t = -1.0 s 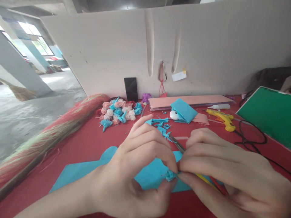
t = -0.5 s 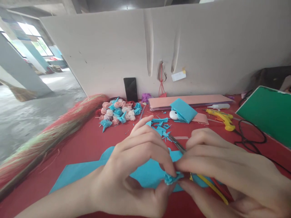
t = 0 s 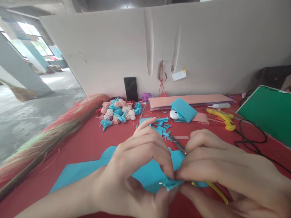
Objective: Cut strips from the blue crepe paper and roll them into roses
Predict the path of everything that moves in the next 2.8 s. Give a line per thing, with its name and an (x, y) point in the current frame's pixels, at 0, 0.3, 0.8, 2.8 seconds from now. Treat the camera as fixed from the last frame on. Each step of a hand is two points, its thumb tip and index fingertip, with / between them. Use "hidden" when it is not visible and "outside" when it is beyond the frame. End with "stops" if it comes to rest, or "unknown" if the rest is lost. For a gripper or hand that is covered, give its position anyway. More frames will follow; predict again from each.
blue crepe paper rose: (171, 183) (170, 185) hidden (167, 176)
left hand: (169, 183)/(171, 184) (166, 184)/(172, 184) (162, 174)/(175, 189) (165, 177)/(173, 176)
right hand: (173, 173)/(183, 183) (175, 165)/(179, 181) (172, 178)/(172, 188) unknown

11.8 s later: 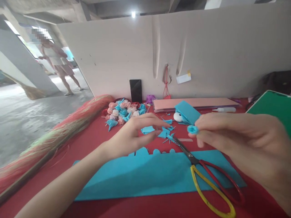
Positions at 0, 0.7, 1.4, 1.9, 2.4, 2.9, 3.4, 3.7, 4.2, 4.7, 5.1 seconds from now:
blue crepe paper rose: (192, 130) (187, 162) (184, 180) (197, 139) (192, 150) (182, 151) (180, 147) (177, 144) (183, 148) (186, 158) (185, 152)
small blue crepe paper petal: hidden hidden (169, 141) (177, 126) (190, 142) (180, 147) (178, 144) (176, 141) (177, 144) (178, 152) (178, 149)
left hand: (158, 132)/(170, 128) (165, 154)/(166, 150) (169, 138)/(168, 138) (177, 131)/(187, 130) (196, 157)/(203, 151) (182, 154)/(194, 158) (180, 149)/(186, 153) (180, 149)/(186, 148) (184, 153)/(189, 149) (183, 155)/(192, 158) (184, 158)/(192, 157)
right hand: (189, 135)/(195, 147) (191, 184)/(192, 191) (187, 179)/(188, 185) (194, 142)/(198, 152) (195, 159)/(202, 165) (187, 159)/(194, 168) (192, 149)/(191, 154) (203, 148)/(191, 149) (201, 141)/(195, 150) (191, 155)/(195, 163) (192, 154)/(193, 156)

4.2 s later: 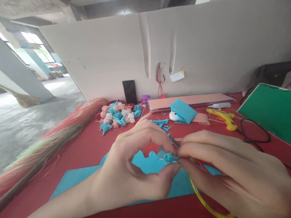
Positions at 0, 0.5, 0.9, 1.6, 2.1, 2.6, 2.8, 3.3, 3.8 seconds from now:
blue crepe paper rose: (169, 158) (172, 170) (171, 163) (180, 163) (182, 164) (175, 161) (187, 170) hidden hidden
small blue crepe paper petal: (162, 154) (164, 163) (164, 160) (171, 160) (171, 161) (162, 159) (167, 164) hidden hidden
left hand: (172, 163)/(174, 159) (169, 166)/(177, 173) (171, 169)/(176, 170) (172, 166)/(179, 166) (183, 170)/(183, 174) (172, 167)/(174, 170) (178, 176)/(182, 175) unknown
right hand: (188, 150)/(181, 161) (179, 166)/(181, 176) (180, 164)/(179, 168) (178, 166)/(187, 180) (180, 170)/(192, 185) (169, 167)/(175, 176) (175, 167)/(180, 179) unknown

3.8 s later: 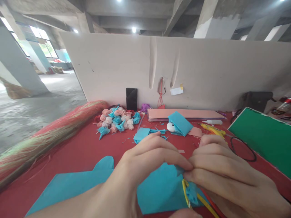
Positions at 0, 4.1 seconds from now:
blue crepe paper rose: (192, 193) (181, 175)
right hand: (204, 182)/(186, 181) (196, 168)/(182, 170)

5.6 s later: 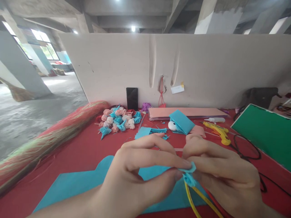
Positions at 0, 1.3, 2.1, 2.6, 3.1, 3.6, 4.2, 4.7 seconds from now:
blue crepe paper rose: (190, 177) (188, 151) (187, 162) (186, 164) (183, 164) (175, 163) (174, 161) (178, 161)
left hand: (181, 170)/(208, 175) (174, 156)/(205, 155) (196, 168)/(202, 171) (194, 170)/(202, 171) (190, 167)/(191, 171) (179, 166)/(179, 168) (176, 166)/(181, 169) (174, 169)/(182, 169)
right hand: (188, 166)/(182, 175) (182, 153)/(182, 153) (184, 172)/(192, 175) (182, 174)/(194, 180) (182, 169)/(191, 178) (177, 169)/(177, 178) (177, 163)/(177, 176) (175, 159)/(167, 163)

